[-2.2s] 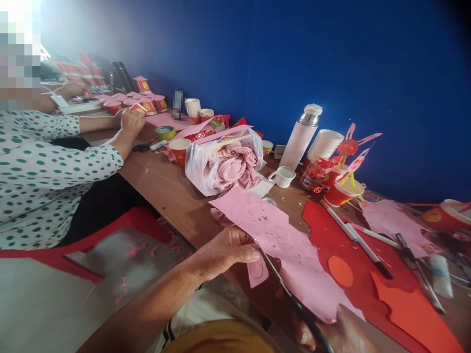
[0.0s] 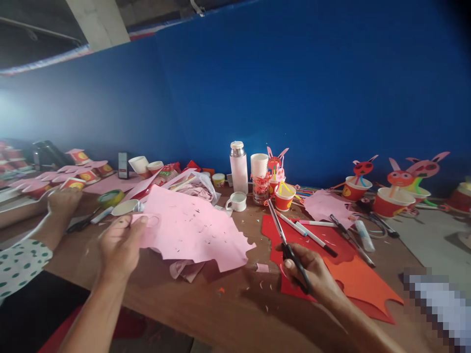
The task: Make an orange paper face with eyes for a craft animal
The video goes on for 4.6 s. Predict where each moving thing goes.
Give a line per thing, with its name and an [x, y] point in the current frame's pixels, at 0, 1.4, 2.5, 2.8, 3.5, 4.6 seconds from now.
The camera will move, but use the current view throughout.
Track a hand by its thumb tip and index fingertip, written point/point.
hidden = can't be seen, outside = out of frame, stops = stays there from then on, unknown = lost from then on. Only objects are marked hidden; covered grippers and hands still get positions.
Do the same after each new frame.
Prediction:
black-handled scissors: [286, 246] [291, 259] [304, 237] [297, 243] [304, 241] [297, 245]
large pink paper sheet: [195, 230] [246, 255] stops
small pink paper piece with drawn circle: [148, 230] [250, 228] [277, 251] [279, 255] [281, 261] [276, 247]
left hand: [152, 219]/[151, 219] [248, 222]/[242, 234] [279, 249]/[271, 252] [282, 252]/[273, 256] [282, 256]/[281, 259] [280, 249]/[278, 254]
right hand: [282, 259]/[275, 252] [309, 269]/[297, 260] [289, 248]/[293, 239] [286, 258]/[288, 245] [292, 250]/[293, 244] [284, 254]/[286, 248]

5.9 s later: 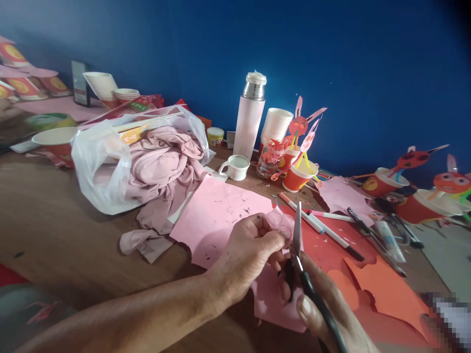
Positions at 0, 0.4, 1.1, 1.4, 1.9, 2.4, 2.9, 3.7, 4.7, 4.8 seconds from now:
right hand: [298, 296]/[286, 261] [298, 292]/[285, 258] [296, 295]/[281, 273] [297, 296]/[282, 276] [295, 295]/[286, 282] [296, 294]/[281, 273] [295, 296]/[284, 276] [295, 294]/[288, 282] [292, 293]/[283, 281] [291, 290]/[283, 281]

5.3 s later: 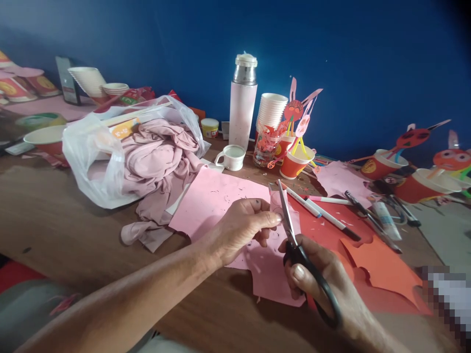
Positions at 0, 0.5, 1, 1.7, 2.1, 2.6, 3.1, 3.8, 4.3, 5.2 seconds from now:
left hand: [285, 218]/[275, 223] [279, 218]/[274, 222] [275, 219]/[273, 222] [281, 217]/[275, 220] [278, 219]/[273, 223] [274, 221]/[271, 222] [271, 224]/[267, 224] [281, 221]/[272, 224] [279, 212]/[270, 217] [273, 221]/[270, 221]
right hand: [287, 268]/[281, 258] [287, 266]/[280, 259] [285, 272]/[279, 259] [285, 265]/[280, 254] [286, 266]/[282, 256] [285, 274]/[279, 258] [284, 281]/[280, 264] [285, 271]/[280, 256] [284, 267]/[278, 258] [286, 274]/[277, 261]

